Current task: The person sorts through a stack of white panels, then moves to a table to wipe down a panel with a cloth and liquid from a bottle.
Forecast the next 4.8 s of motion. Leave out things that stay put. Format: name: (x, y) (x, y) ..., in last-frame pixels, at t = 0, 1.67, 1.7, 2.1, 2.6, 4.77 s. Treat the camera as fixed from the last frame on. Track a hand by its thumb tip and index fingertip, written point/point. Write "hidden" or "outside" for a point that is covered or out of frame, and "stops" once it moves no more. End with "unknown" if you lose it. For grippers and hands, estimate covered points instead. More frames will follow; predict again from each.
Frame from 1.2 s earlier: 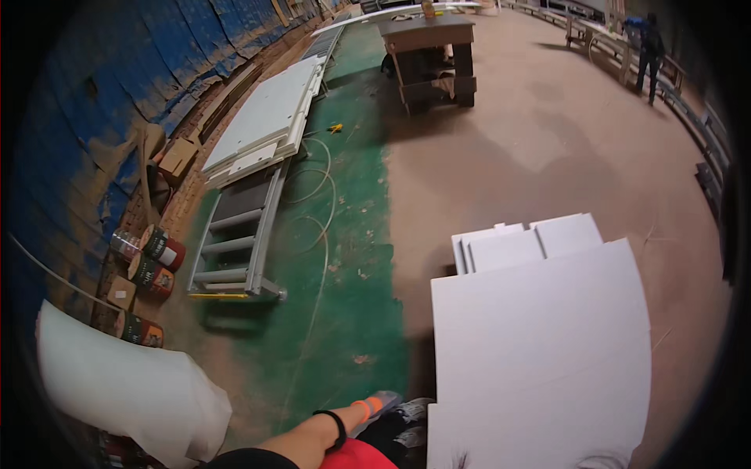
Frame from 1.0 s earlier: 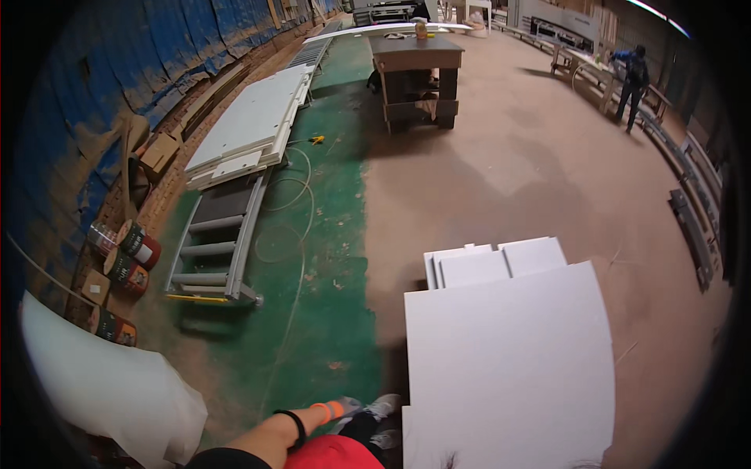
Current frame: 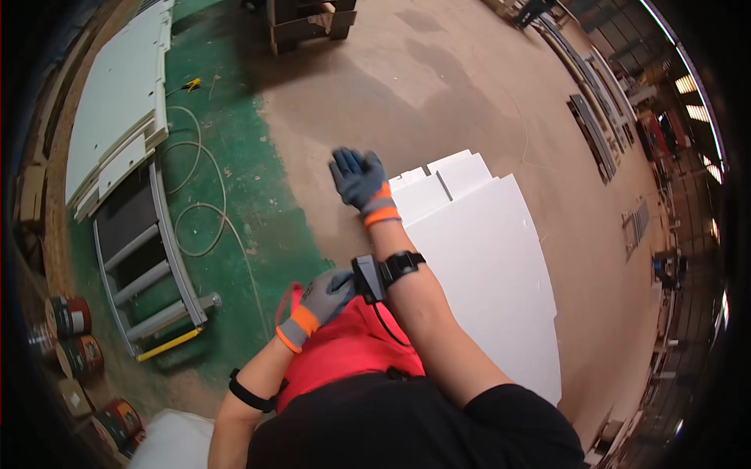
left hand: (353, 287)/(356, 285) (231, 21)/(234, 24) (234, 24)/(237, 28) (261, 58)/(264, 59) (358, 12)/(360, 17) outside
right hand: (371, 151)/(351, 147) (312, 57)/(313, 67) (313, 57)/(314, 66) (347, 51)/(345, 58) (373, 31)/(373, 38) (543, 39)/(541, 42)

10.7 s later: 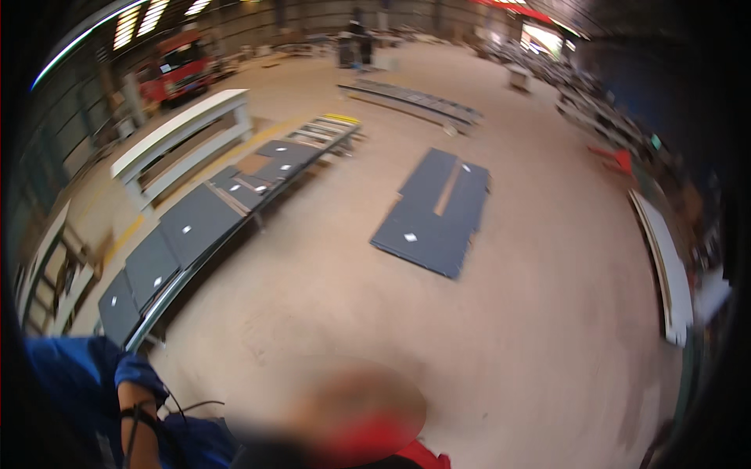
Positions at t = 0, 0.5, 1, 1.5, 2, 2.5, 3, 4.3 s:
left hand: (384, 381)/(379, 384) (376, 396)/(373, 398) (380, 403)/(379, 405) (378, 403)/(374, 406) (379, 404)/(380, 404) (383, 404)/(379, 408) stops
right hand: outside outside stops

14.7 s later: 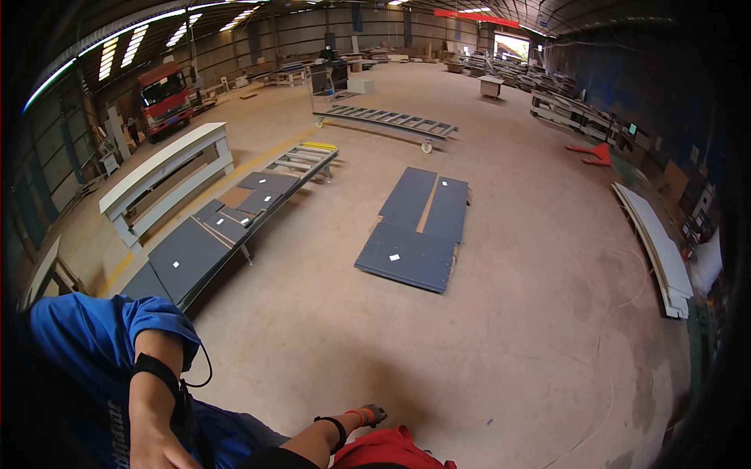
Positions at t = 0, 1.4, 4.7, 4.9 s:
left hand: (387, 416)/(385, 418) (395, 407)/(391, 413) (628, 401)/(623, 405) (657, 421)/(656, 420)

